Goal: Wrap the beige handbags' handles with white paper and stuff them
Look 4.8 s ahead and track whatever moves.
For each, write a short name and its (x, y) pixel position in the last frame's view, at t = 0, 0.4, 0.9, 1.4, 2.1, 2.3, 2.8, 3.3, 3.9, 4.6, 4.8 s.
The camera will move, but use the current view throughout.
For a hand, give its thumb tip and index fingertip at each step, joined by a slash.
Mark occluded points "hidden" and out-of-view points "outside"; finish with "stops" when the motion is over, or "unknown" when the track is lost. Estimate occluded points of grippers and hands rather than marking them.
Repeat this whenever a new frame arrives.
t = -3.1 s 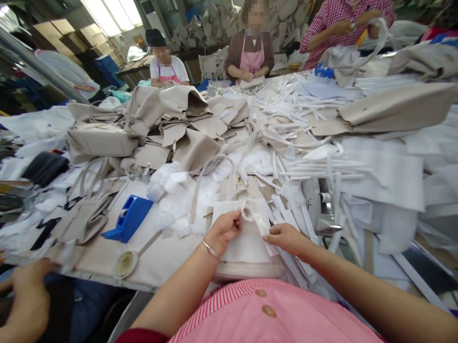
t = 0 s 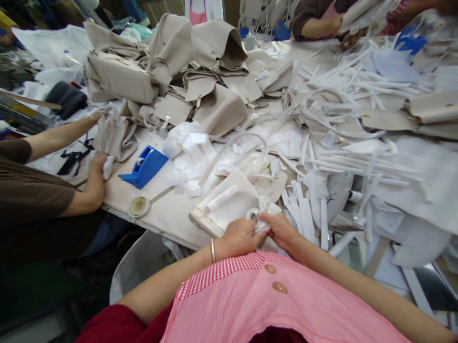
flat brown strip: hidden hidden hidden hidden (300, 201) (300, 202) (287, 216) (269, 231) (263, 225) (250, 220) (250, 219)
left hand: (264, 234)/(255, 235) (261, 230)/(253, 232) (259, 227)/(253, 233) (259, 228)/(252, 233) (258, 228)/(251, 233) (258, 228)/(251, 233) (258, 227)/(251, 235) (257, 227)/(250, 235) (258, 232)/(250, 232) stops
right hand: (257, 214)/(258, 212) (295, 207)/(293, 206) (306, 223)/(309, 223) (301, 216)/(304, 216) (308, 213)/(305, 217) (307, 211)/(306, 214) (293, 225)/(291, 225) (279, 235)/(276, 240) (266, 227)/(267, 231) (255, 229)/(252, 221) (256, 229)/(255, 226)

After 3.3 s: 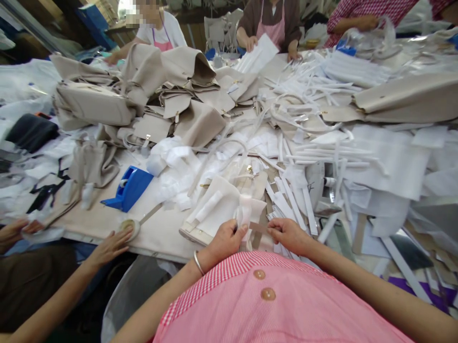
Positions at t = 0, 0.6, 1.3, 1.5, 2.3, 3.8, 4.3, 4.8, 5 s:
flat brown strip: (260, 229) (254, 224) (240, 221) (239, 220) (245, 224) hidden hidden hidden hidden
left hand: (246, 226)/(242, 236) (249, 231)/(242, 233) stops
right hand: (269, 231)/(268, 235) (256, 225)/(258, 229) (245, 228)/(242, 222) (246, 228)/(245, 225) (252, 233)/(249, 230) (238, 221)/(242, 226) (246, 203)/(253, 212) (241, 212)/(243, 213) (239, 214)/(241, 214)

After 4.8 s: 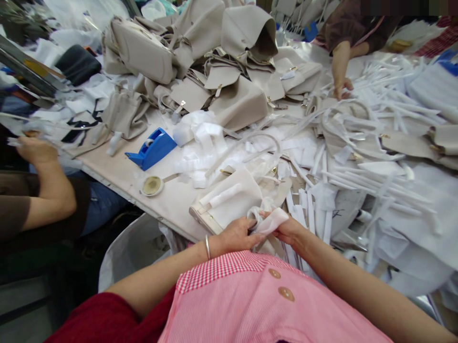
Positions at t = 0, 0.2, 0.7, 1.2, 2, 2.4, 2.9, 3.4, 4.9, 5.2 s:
right hand: (259, 213)/(259, 215) (258, 215)/(258, 214) (266, 236)/(266, 242) (272, 235)/(267, 236) (253, 224)/(257, 229) (257, 225)/(253, 221) (255, 222)/(260, 229) (254, 220)/(254, 220) (253, 222)/(258, 227) (252, 222)/(255, 226)

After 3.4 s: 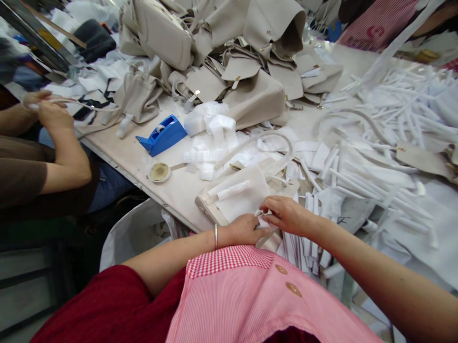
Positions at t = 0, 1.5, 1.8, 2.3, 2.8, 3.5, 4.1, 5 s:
beige handbag with white wrapping: (241, 196) (241, 196) (241, 196) (241, 197) (240, 197) (246, 196) (252, 200) (244, 200)
right hand: (263, 216)/(263, 216) (262, 218)/(266, 223) (261, 218)/(264, 222) (264, 221)/(264, 225) (262, 222)/(264, 224) (270, 234)/(264, 232) (280, 241)/(276, 233) (268, 229)/(268, 238)

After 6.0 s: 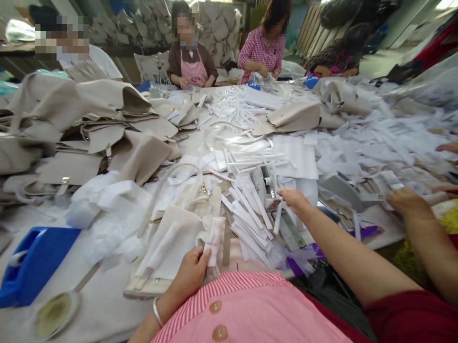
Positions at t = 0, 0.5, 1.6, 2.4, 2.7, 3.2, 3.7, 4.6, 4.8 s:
small piece of clear tape: hidden (277, 205) (208, 253) (209, 251) (208, 251) (209, 253) hidden hidden hidden
left hand: (211, 249)/(211, 260) (211, 249)/(212, 260) (210, 256)/(209, 260) (210, 256)/(209, 259) (210, 256)/(209, 258) (210, 258)/(208, 258) stops

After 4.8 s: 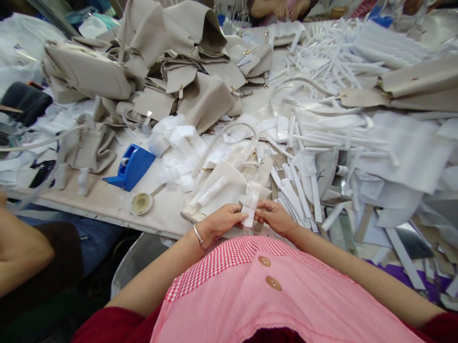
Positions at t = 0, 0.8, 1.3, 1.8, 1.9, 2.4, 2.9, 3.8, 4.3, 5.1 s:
beige handbag with white wrapping: (225, 193) (226, 201) (222, 199) (232, 192) (233, 190) (214, 191) (219, 203) (224, 191) (218, 194) (217, 213)
left hand: (252, 217)/(252, 220) (252, 226)/(248, 215) (240, 202)/(238, 206) (197, 156)/(195, 155) (198, 157)/(197, 156) (172, 117)/(173, 120) (205, 179)/(208, 180) (211, 182)/(212, 170) (199, 206)/(196, 210) (214, 190)/(226, 196)
right hand: (254, 211)/(256, 213) (250, 210)/(255, 213) (245, 207)/(245, 208) (257, 191)/(260, 192) (257, 190)/(261, 188) (241, 179)/(236, 174) (233, 201)/(226, 199) (229, 194)/(229, 194) (217, 203)/(219, 202) (203, 211)/(200, 229)

